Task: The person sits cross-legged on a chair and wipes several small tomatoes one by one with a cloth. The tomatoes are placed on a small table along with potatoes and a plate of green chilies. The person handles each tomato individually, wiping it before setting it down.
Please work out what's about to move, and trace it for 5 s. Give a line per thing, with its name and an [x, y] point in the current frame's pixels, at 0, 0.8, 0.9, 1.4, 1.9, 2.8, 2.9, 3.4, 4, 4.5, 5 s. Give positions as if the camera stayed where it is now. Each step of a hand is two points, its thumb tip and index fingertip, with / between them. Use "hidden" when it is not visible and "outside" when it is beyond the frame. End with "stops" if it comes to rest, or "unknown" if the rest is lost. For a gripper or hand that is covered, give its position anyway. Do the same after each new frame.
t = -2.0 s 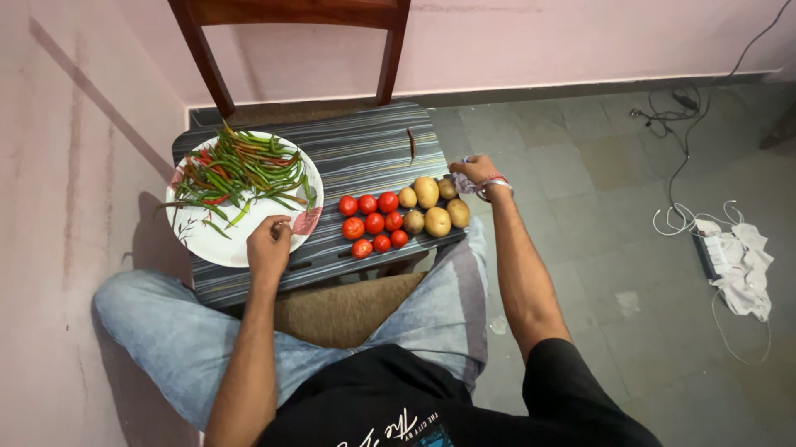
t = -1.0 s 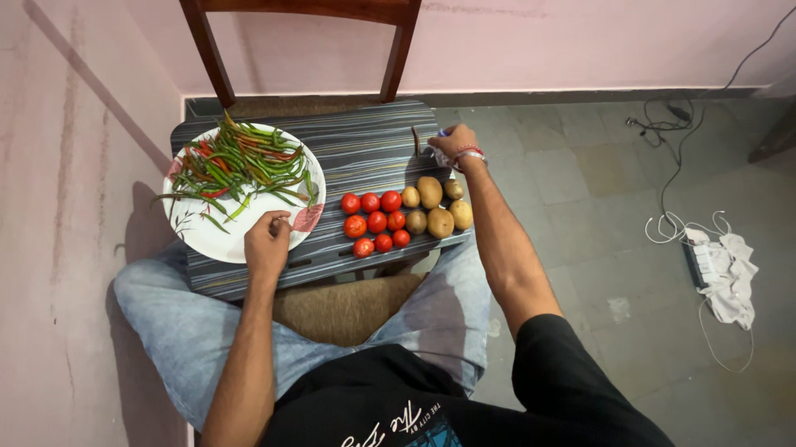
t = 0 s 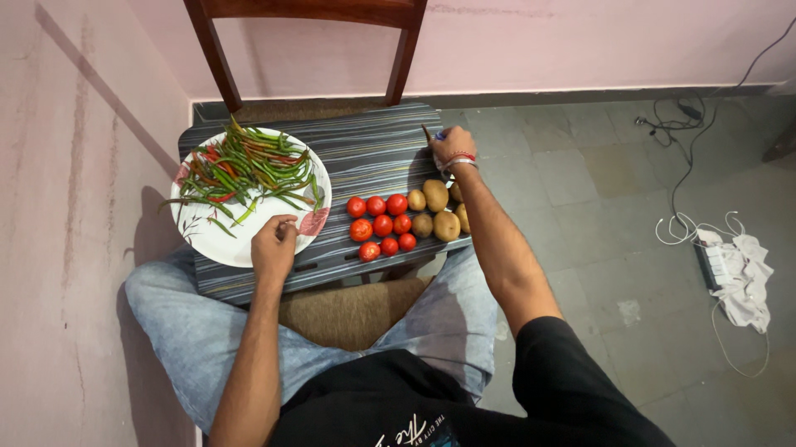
blue and white checked cloth: [440, 154] [446, 140] [446, 134] [444, 141] [440, 142] [380, 262] [369, 274] [366, 272] [355, 285] [347, 295] [370, 263]
green chili: hidden hidden hidden hidden hidden hidden hidden [240, 217] [253, 229] [327, 261] [366, 228]
left hand: [292, 224]/[294, 219] [292, 225]/[293, 220] [292, 225]/[293, 220] [292, 226]/[294, 221] [293, 226]/[295, 220] [273, 211]/[267, 201] [272, 211]/[266, 202] [233, 216]/[233, 210] [265, 225]/[263, 220] [329, 248]/[332, 245] [353, 261]/[352, 239]
right hand: [430, 141]/[441, 135] [442, 143]/[449, 138] [440, 138]/[447, 132] [437, 148]/[447, 139] [434, 146]/[446, 145] [360, 254]/[366, 252] [348, 266]/[353, 263] [346, 268]/[351, 263] [337, 282]/[338, 272] [328, 296]/[323, 273] [356, 251]/[358, 239]

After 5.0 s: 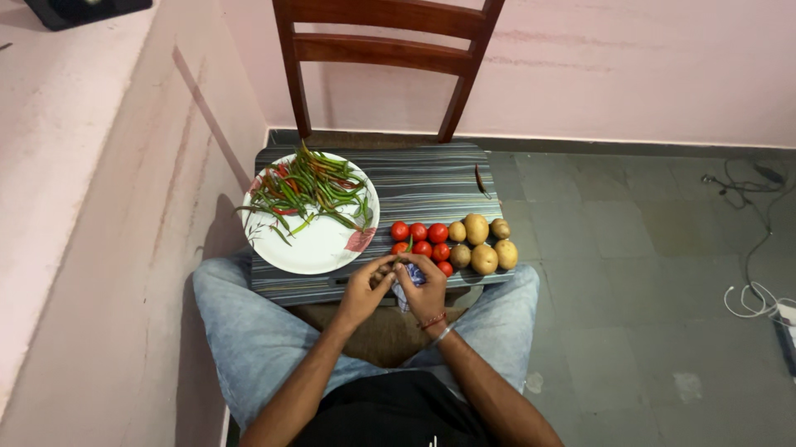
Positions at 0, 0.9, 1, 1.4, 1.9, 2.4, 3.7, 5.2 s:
blue and white checked cloth: [409, 279] [379, 283] [380, 281] [404, 266] [393, 276] [394, 278] [406, 264] [384, 286]
green chili: [409, 247] [387, 247] [390, 249] [383, 266] [386, 259] [389, 253] [393, 272] [392, 255]
left hand: [393, 277]/[395, 256] [370, 261]/[381, 257] [369, 263]/[383, 258] [381, 273]/[390, 256] [383, 275]/[395, 263] [383, 270]/[393, 258] [384, 278]/[397, 269] [379, 283]/[386, 266]
right hand: [398, 266]/[402, 256] [380, 291]/[374, 270] [380, 290]/[376, 269] [399, 271]/[399, 253] [392, 283]/[386, 267] [396, 283]/[392, 266] [405, 273]/[400, 255] [383, 295]/[376, 278]

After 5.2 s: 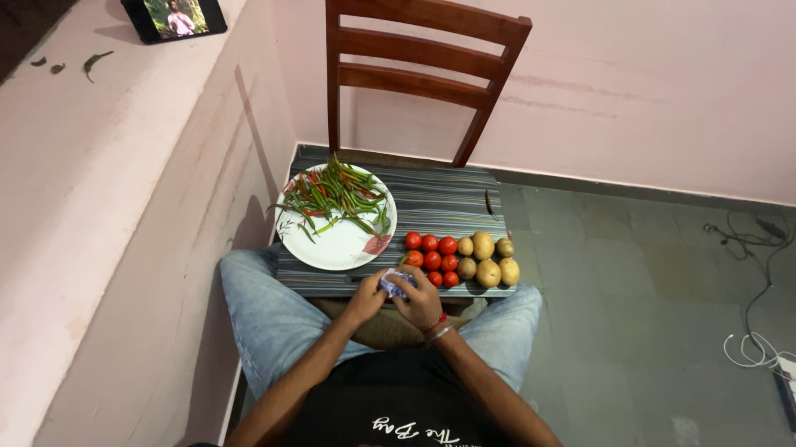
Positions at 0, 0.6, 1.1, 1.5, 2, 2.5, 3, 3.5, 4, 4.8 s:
blue and white checked cloth: [396, 284] [396, 283] [404, 279] [415, 268] [403, 278] [398, 283] [421, 267] [424, 266] [407, 280] [414, 273]
green chili: [404, 261] [399, 263] [394, 265] [392, 272] [400, 267] [406, 263] [401, 273] [406, 278] [415, 264] [400, 283]
left hand: [390, 286]/[397, 271] [387, 276]/[398, 269] [379, 272]/[395, 261] [383, 274]/[400, 266] [389, 280]/[401, 275] [390, 286]/[398, 285] [397, 289]/[403, 267] [407, 286]/[415, 269] [396, 283]/[408, 275] [400, 291]/[410, 289]
right hand: [394, 293]/[389, 276] [395, 292]/[391, 274] [403, 287]/[399, 270] [412, 278]/[410, 260] [403, 286]/[398, 268] [399, 291]/[392, 274] [417, 276]/[416, 259] [424, 275]/[421, 257] [409, 288]/[404, 269] [413, 280]/[410, 263]

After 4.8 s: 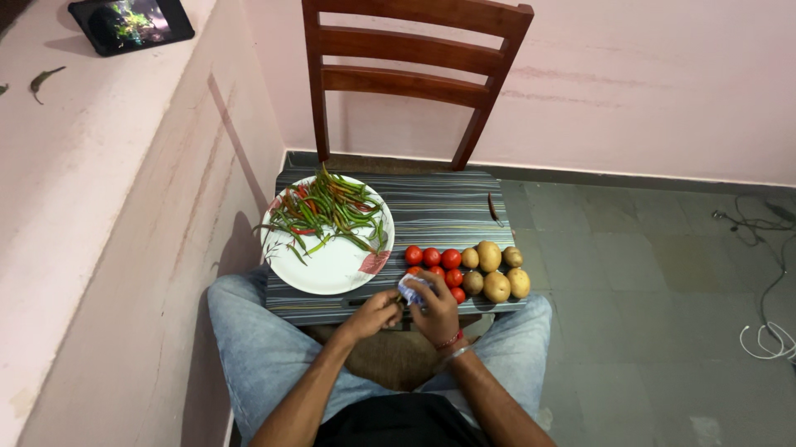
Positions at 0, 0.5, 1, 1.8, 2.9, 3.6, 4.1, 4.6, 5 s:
blue and white checked cloth: [413, 291] [426, 289] [397, 283] [395, 285] [390, 285] [380, 290] [398, 295] [383, 298] [393, 292]
green chili: [398, 299] [404, 276] [388, 263] [466, 205] [483, 206] stops
left hand: [399, 306]/[409, 303] [391, 291]/[409, 275] [380, 278]/[401, 275] [376, 276]/[398, 278] [376, 277]/[393, 278] [374, 280]/[375, 252] [392, 300]/[398, 291] [382, 299]/[387, 286] [363, 279]/[380, 281]
right hand: [412, 298]/[408, 280] [417, 289]/[434, 276] [383, 308]/[391, 295] [468, 234]/[471, 227] [491, 220]/[494, 216] [378, 284]/[383, 262] [397, 287]/[404, 266] [393, 300]/[386, 284] [413, 303]/[398, 288]

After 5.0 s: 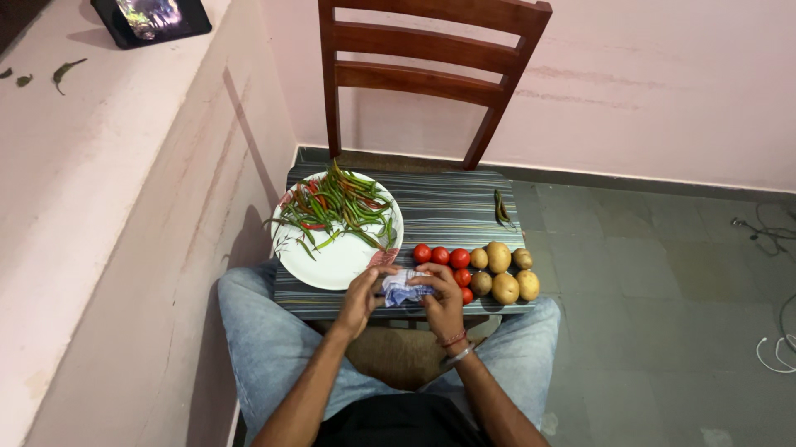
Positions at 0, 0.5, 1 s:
blue and white checked cloth: [404, 287] [409, 284] [422, 281]
left hand: [375, 273]/[392, 275] [395, 286]/[391, 275] [377, 237]/[364, 223]
right hand: [424, 299]/[410, 284] [408, 284]/[414, 270] [420, 282]/[428, 267]

